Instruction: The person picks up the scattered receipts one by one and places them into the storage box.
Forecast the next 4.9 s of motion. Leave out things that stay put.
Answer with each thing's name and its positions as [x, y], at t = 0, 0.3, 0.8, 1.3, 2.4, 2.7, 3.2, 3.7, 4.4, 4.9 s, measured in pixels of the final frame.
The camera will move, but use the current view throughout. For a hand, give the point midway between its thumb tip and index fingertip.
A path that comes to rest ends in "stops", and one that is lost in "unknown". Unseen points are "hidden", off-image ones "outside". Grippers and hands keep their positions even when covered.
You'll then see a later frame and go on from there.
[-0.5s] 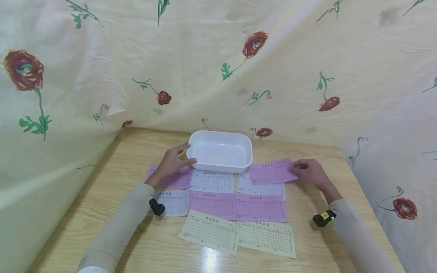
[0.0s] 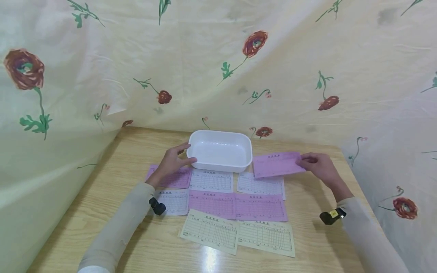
pink paper receipt: [279, 165] [282, 156] [279, 144] [265, 133] [226, 138] [219, 140] [214, 148] [212, 153] stops
right hand: [305, 161] [311, 155] [308, 143] [292, 134] [251, 139] [244, 141] [237, 145] [238, 145] [269, 140] [289, 155]

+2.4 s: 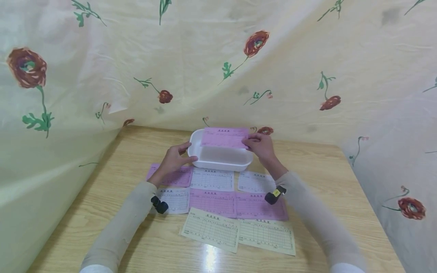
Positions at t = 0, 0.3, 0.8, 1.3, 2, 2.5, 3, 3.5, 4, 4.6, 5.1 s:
pink paper receipt: [226, 138] [219, 140] [214, 147] [212, 153] [216, 155] stops
right hand: [252, 139] [245, 141] [238, 145] [239, 145] [269, 140] [290, 156] [294, 173] [292, 179] [289, 182] [289, 182] [296, 175]

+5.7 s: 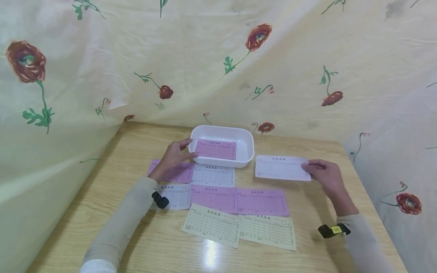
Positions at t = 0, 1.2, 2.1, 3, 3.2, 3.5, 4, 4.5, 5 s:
white paper receipt: [283, 168] [264, 141] [232, 133] [215, 142] [214, 144] [213, 146] [216, 150] stops
right hand: [312, 164] [293, 138] [259, 129] [239, 136] [237, 137] [237, 137] [251, 132] [277, 143] [289, 170]

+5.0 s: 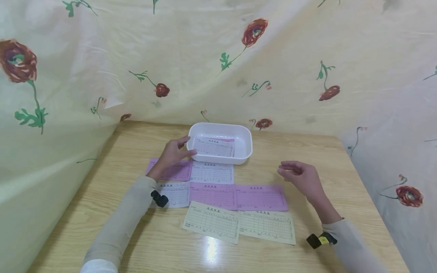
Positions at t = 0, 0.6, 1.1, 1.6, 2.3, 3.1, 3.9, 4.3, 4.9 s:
pink paper receipt: [260, 198] [260, 198] [261, 198] [261, 197] [269, 189] [262, 152] [232, 133] [223, 132] [215, 139]
right hand: [287, 167] [291, 184] [287, 189] [287, 192] [297, 184] [293, 149] [260, 131] [250, 129] [239, 134]

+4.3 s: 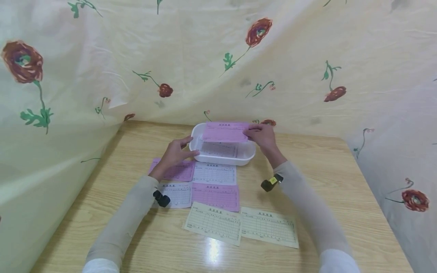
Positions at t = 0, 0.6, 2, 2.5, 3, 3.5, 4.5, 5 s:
pink paper receipt: [226, 133] [218, 140] [218, 147] stops
right hand: [253, 130] [242, 135] [271, 143] [291, 173] [299, 193] [300, 207] [296, 219] [299, 210]

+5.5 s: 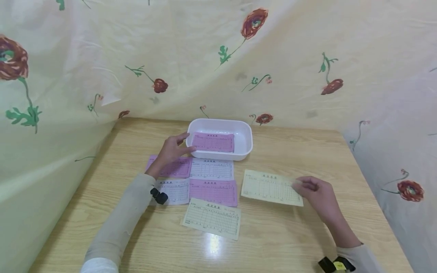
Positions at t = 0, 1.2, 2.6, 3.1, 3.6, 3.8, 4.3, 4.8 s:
yellow paper receipt: [272, 188] [245, 139] [213, 135] [210, 139] [212, 143] stops
right hand: [302, 182] [276, 135] [238, 127] [233, 131] [236, 125] [239, 123] [247, 141] [250, 177]

